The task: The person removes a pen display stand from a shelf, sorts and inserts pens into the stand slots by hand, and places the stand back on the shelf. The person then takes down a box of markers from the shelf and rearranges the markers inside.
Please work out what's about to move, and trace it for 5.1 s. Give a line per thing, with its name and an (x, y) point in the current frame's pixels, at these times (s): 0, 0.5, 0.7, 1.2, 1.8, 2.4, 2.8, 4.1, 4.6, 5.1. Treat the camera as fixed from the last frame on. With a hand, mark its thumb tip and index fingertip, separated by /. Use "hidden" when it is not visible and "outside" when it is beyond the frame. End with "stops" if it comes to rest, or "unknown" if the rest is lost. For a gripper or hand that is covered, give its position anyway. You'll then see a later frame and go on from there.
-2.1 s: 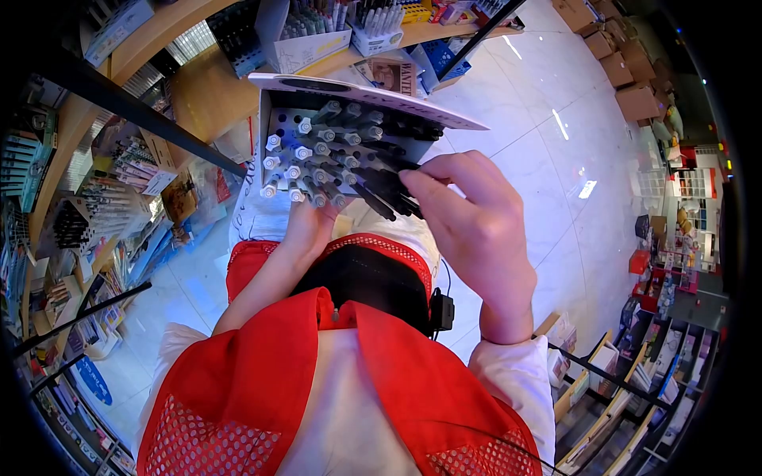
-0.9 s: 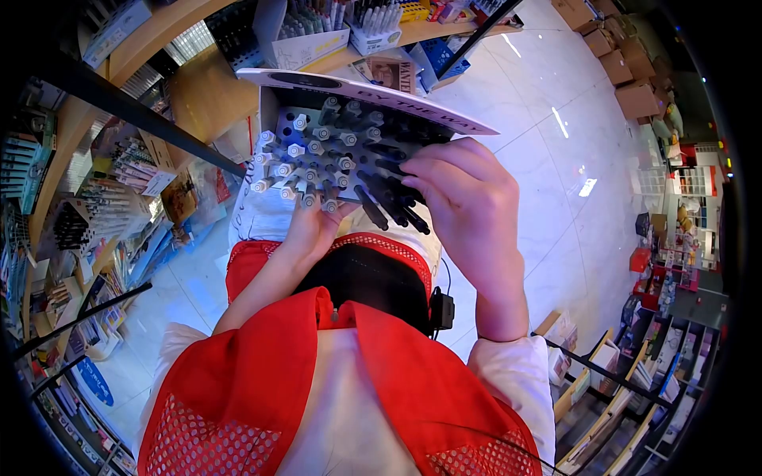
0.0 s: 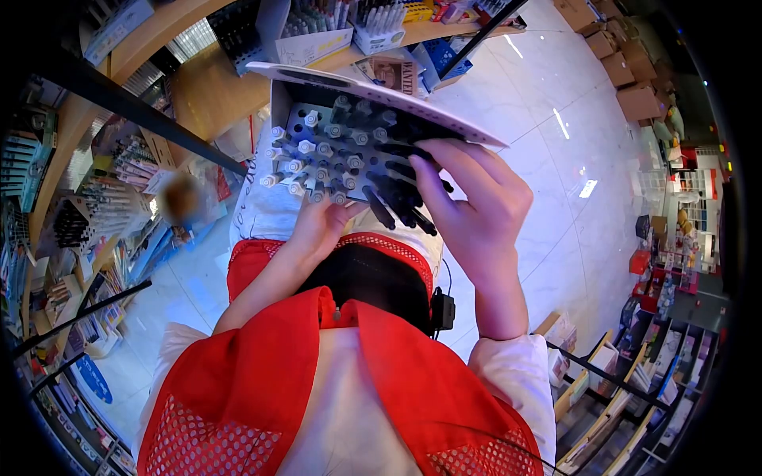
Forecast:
BY THE WAY pen display stand: (350, 150) (355, 151) (355, 145) (355, 151) (349, 141) (347, 150) (352, 149) (355, 161) (361, 129) (354, 130)
black pen: (402, 151) (405, 159) (405, 169) (395, 166) (409, 167) hidden hidden hidden hidden hidden
black pen: hidden hidden hidden hidden hidden (429, 141) (437, 149) (436, 165) (428, 138) hidden
right hand: (423, 162)/(431, 149) (430, 171)/(438, 158) (424, 182)/(431, 168) (412, 176)/(420, 163) (445, 166)/(452, 153) (436, 153)/(447, 138) (438, 154)/(450, 146) (439, 162)/(457, 157) (428, 133)/(438, 126) (417, 125)/(427, 114)

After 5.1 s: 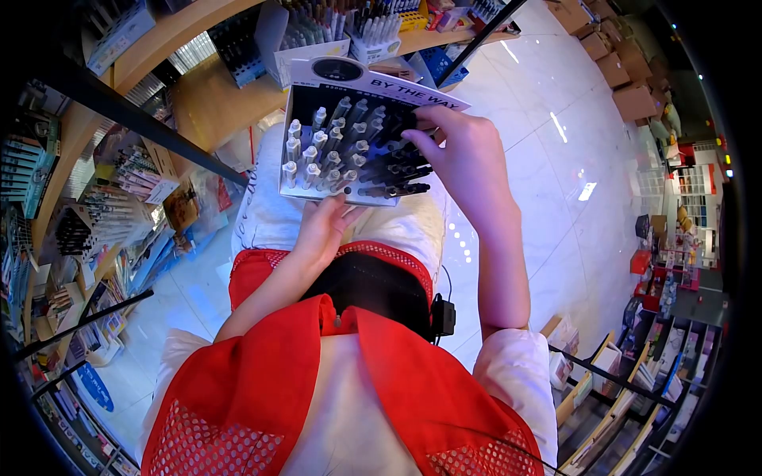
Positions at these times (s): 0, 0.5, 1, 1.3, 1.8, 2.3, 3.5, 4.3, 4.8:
BY THE WAY pen display stand: (352, 140) (354, 145) (352, 157) (354, 156) (358, 161) (357, 161) (352, 166) (350, 165) (342, 160)
black pen: hidden (410, 131) (416, 147) (421, 148) (427, 153) (407, 173) (399, 167) (400, 163) hidden
left hand: (340, 197)/(343, 181) (339, 195)/(343, 180) (333, 193)/(337, 174) (335, 195)/(340, 178) (337, 194)/(343, 179) (336, 197)/(339, 177) (326, 186)/(338, 174) (330, 190)/(336, 172) (328, 194)/(332, 177)
right hand: (413, 135)/(422, 124) (419, 134)/(428, 127) (426, 153)/(433, 145) (428, 155)/(438, 144) (432, 161)/(445, 151) (421, 176)/(431, 167) (412, 171)/(431, 166) (411, 165)/(425, 163) (403, 149)/(416, 147)

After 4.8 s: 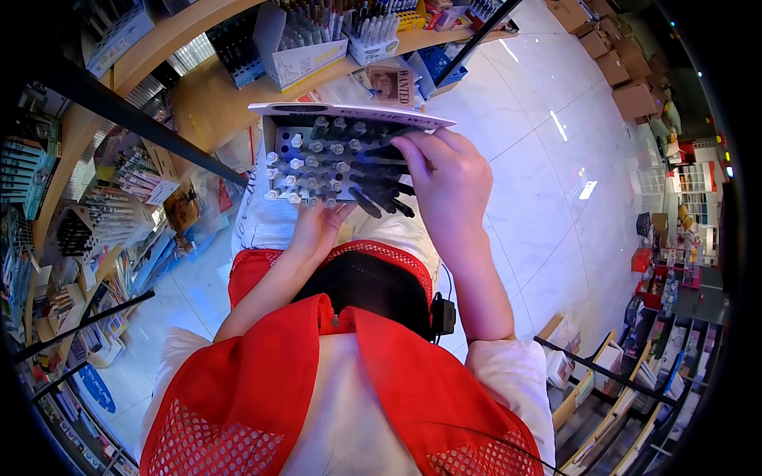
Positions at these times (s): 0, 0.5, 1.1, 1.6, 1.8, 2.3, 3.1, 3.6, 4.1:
BY THE WAY pen display stand: (341, 159) (350, 161) (354, 153) (343, 145) (350, 159) (352, 159) (357, 142) (348, 127) (391, 110)
left hand: (327, 193)/(330, 176) (331, 190)/(336, 176) (339, 194)/(343, 179) (329, 189)/(339, 175) (330, 186)/(339, 171) (329, 183)/(338, 171) (338, 194)/(345, 176) (340, 186)/(351, 173) (337, 208)/(358, 165)
right hand: (399, 147)/(412, 145) (403, 158)/(412, 147) (396, 142)/(401, 130) (403, 145)/(425, 146) (392, 148)/(416, 152) (390, 142)/(417, 145) (380, 149)/(391, 140) (410, 152)/(408, 133) (470, 147)/(440, 130)

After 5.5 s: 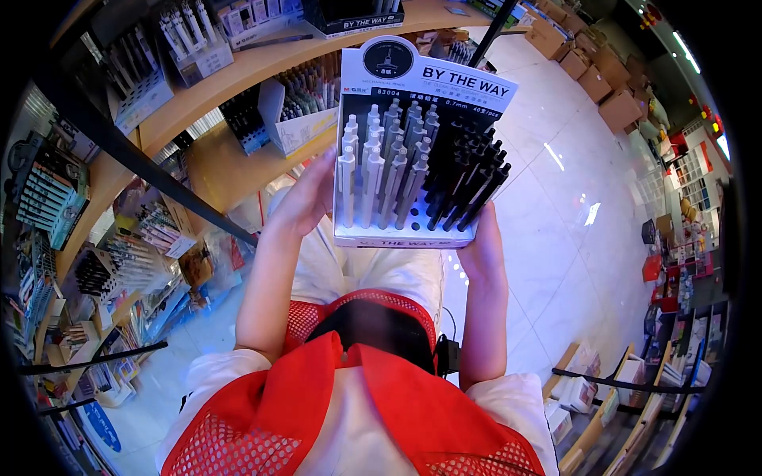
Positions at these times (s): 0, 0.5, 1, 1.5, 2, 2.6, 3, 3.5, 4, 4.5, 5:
BY THE WAY pen display stand: (411, 152) (377, 171) (371, 177) (370, 178) (361, 176) (358, 176) (357, 175) (364, 177) (361, 179) (354, 179) (354, 179)
gray pen: (411, 193) (377, 210) (387, 215) (432, 196) (405, 221) (388, 210) (393, 210) hidden hidden hidden hidden
left hand: (333, 149)/(356, 141) (315, 135)/(329, 133) (314, 142)/(324, 140) (319, 145)/(326, 144) (301, 141)/(311, 138) (297, 143)/(306, 136) (292, 142)/(303, 136) (309, 144)/(317, 141) (306, 147)/(314, 142) (300, 145)/(309, 141) (298, 144)/(308, 140)
right hand: (481, 189)/(454, 178) (446, 199)/(422, 186) (388, 207)/(405, 190) (426, 186)/(450, 176) (402, 225)/(413, 206) (396, 200)/(398, 185) (389, 199)/(398, 178) (388, 184)/(397, 174) (405, 195)/(408, 180) (379, 236)/(377, 221) (379, 208)/(376, 194)

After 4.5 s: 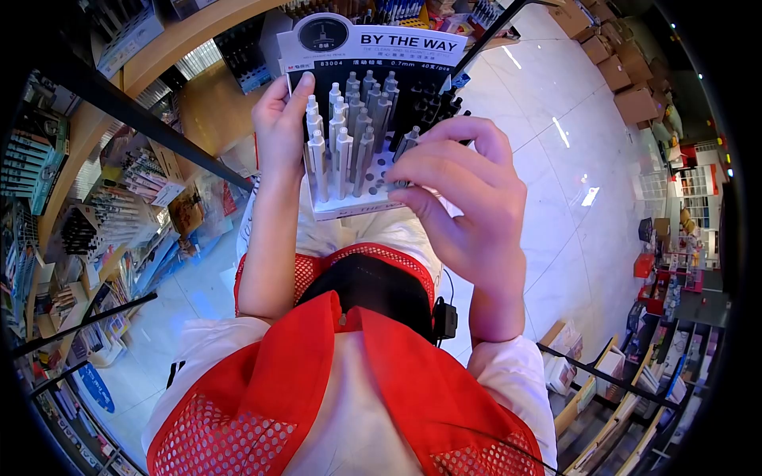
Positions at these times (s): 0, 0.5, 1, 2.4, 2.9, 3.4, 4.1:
BY THE WAY pen display stand: (369, 121) (370, 121) (369, 120) (386, 127) (387, 130) (376, 133) (368, 142)
gray pen: (391, 187) (386, 169) (388, 168) hidden hidden hidden hidden
gray pen: hidden hidden hidden hidden (439, 131) (420, 142) (389, 167)
left hand: (308, 77)/(319, 74) (306, 76)/(318, 73) (302, 76)/(313, 72) (327, 86)/(331, 81) (332, 92)/(332, 83) (303, 94)/(303, 81) (289, 100)/(292, 90)
right hand: (402, 192)/(405, 173) (404, 158)/(404, 140) (394, 171)/(404, 147) (407, 136)/(416, 130) (489, 97)/(499, 93) (449, 159)/(459, 145) (417, 179)/(429, 165)

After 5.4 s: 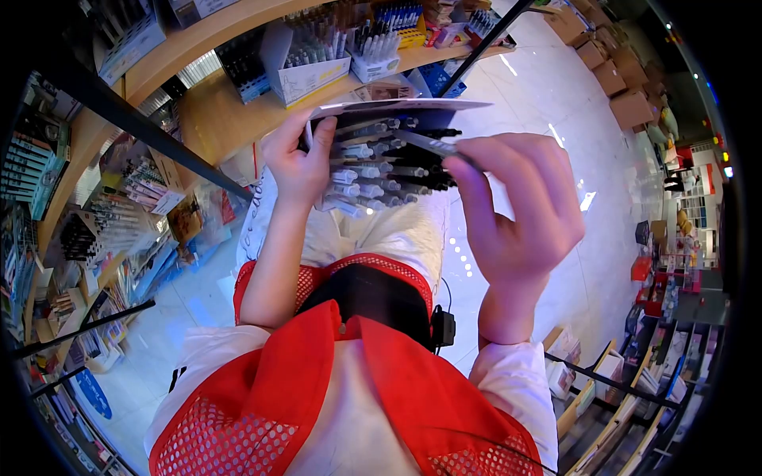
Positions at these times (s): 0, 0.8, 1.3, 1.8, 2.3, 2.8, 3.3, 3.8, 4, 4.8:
BY THE WAY pen display stand: (379, 155) (372, 147) (362, 143) (368, 150) (382, 157) (378, 155) (371, 150) (376, 167) (372, 160) (372, 142)
gray pen: (431, 145) (388, 169) (376, 184) (378, 186) hidden hidden hidden hidden hidden hidden
gray pen: hidden hidden hidden hidden (385, 147) (400, 145) (451, 181) (403, 172) (402, 166) hidden
left hand: (331, 117)/(325, 109) (304, 110)/(304, 99) (290, 111)/(290, 99) (299, 110)/(298, 99) (317, 115)/(315, 107) (310, 115)/(309, 109) (300, 115)/(299, 104) (297, 122)/(302, 112) (298, 117)/(298, 102) (299, 108)/(304, 93)
right hand: (455, 163)/(474, 154) (399, 178)/(409, 167) (397, 189)/(409, 181) (401, 194)/(403, 185) (407, 161)/(411, 146) (461, 167)/(471, 151) (498, 200)/(520, 184) (440, 197)/(436, 179) (439, 193)/(434, 173) (429, 150)/(429, 143)

